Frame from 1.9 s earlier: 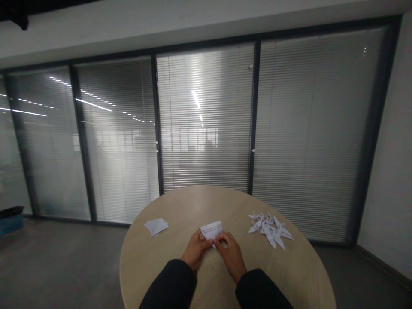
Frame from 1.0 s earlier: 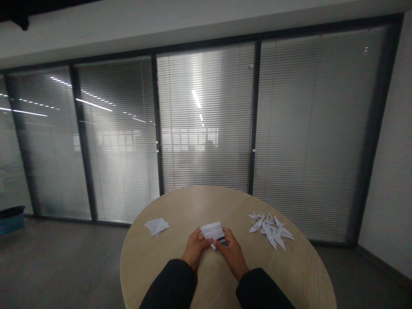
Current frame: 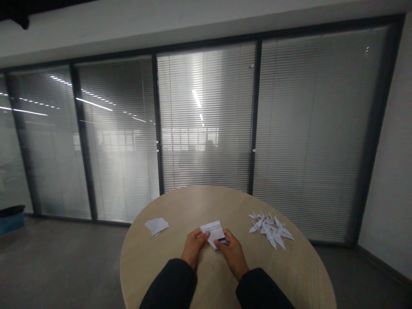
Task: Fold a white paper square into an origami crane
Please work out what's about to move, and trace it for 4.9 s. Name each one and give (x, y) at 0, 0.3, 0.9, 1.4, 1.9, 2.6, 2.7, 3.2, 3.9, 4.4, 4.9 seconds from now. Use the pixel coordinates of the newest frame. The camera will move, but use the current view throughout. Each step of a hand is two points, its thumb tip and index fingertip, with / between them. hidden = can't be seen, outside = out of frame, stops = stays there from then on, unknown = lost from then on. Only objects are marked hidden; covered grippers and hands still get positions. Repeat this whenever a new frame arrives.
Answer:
left hand: (211, 232)/(213, 229) (209, 231)/(212, 230) (207, 229)/(210, 230) (205, 227)/(209, 230) (198, 223)/(204, 230) (209, 231)/(209, 237) (209, 231)/(209, 236) (213, 236)/(214, 238) (215, 239)/(214, 242) (214, 238)/(211, 245) (214, 238)/(209, 245)

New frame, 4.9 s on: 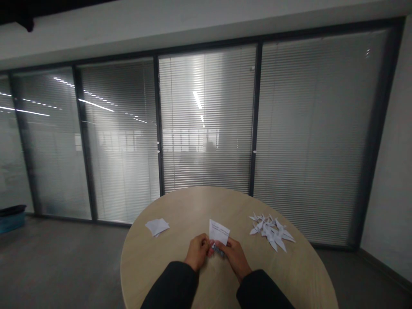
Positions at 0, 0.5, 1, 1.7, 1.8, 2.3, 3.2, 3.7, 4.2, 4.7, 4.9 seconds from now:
white printed paper being folded: (219, 235) (215, 239) (214, 241) (212, 244) (212, 244) (213, 240) (212, 242) stops
left hand: (215, 240)/(210, 246) (212, 234)/(212, 238) (209, 230)/(209, 235) (203, 226)/(201, 237) (203, 226)/(202, 237) (209, 232)/(210, 237) (209, 230)/(210, 239) (206, 229)/(206, 239) unknown
right hand: (215, 241)/(213, 240) (213, 245)/(211, 241) (212, 247)/(209, 243) (211, 250)/(207, 244) (211, 250)/(207, 244) (214, 241)/(212, 240) (218, 238)/(213, 231) (218, 245)/(207, 234) (217, 244)/(207, 235) (216, 240)/(213, 234) (211, 242)/(211, 243)

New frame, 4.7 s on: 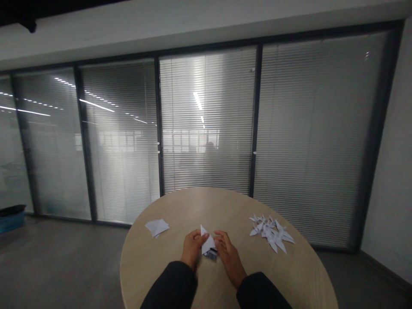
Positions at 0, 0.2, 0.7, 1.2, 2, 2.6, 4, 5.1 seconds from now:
white printed paper being folded: (209, 244) (209, 244) (210, 248) (210, 249) (210, 251) stops
right hand: (215, 241)/(212, 235) (210, 243)/(211, 244) (209, 247)/(207, 249) (208, 249)/(207, 250) (208, 251)/(212, 254) (209, 251)/(212, 254) (208, 253)/(211, 257) (208, 253)/(211, 258)

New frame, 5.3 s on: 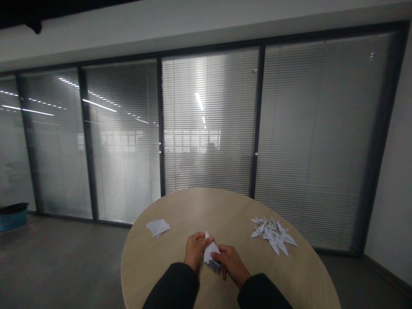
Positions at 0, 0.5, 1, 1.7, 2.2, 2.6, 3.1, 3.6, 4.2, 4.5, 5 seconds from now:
white printed paper being folded: (211, 254) (210, 255) (211, 257) (209, 253) (207, 254) (205, 251) (211, 247) (219, 249) (218, 247) (218, 252) (210, 237)
left hand: (214, 238)/(210, 241) (213, 237)/(206, 242) (215, 240)/(209, 243) (210, 233)/(208, 238) (203, 228)/(204, 241) (200, 226)/(202, 235) (201, 228)/(202, 239) (216, 249)/(216, 236) (212, 238)/(214, 237) (218, 247)/(215, 251) (212, 240)/(212, 236)
right hand: (211, 252)/(213, 257) (208, 253)/(210, 257) (211, 246)/(213, 257) (212, 246)/(211, 256) (209, 247)/(210, 259) (210, 249)/(211, 258) (218, 239)/(218, 249) (224, 235)/(224, 245) (219, 239)/(218, 240) (220, 242)/(216, 231) (218, 257)/(204, 241)

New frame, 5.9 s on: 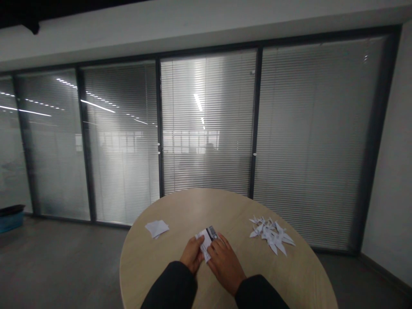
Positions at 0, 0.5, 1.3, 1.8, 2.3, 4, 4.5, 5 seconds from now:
white printed paper being folded: (207, 242) (207, 236) (214, 236) (213, 238) (213, 240) (210, 242) (209, 243) (214, 241)
left hand: (208, 236)/(208, 237) (203, 231)/(207, 232) (216, 244)/(216, 233) (212, 238)/(214, 235) (210, 235)/(213, 236) unknown
right hand: (207, 258)/(206, 252) (213, 247)/(211, 251) (215, 242)/(219, 234) (214, 243)/(214, 241) (213, 244)/(211, 243) (209, 247)/(207, 246) (208, 250)/(206, 250) (211, 247)/(209, 247)

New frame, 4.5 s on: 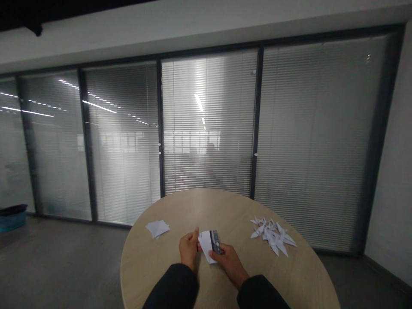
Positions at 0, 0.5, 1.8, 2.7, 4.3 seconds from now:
right hand: (208, 252)/(206, 252) (212, 248)/(210, 248) (206, 254)/(207, 260) (206, 254)/(206, 261) (215, 242)/(210, 234)

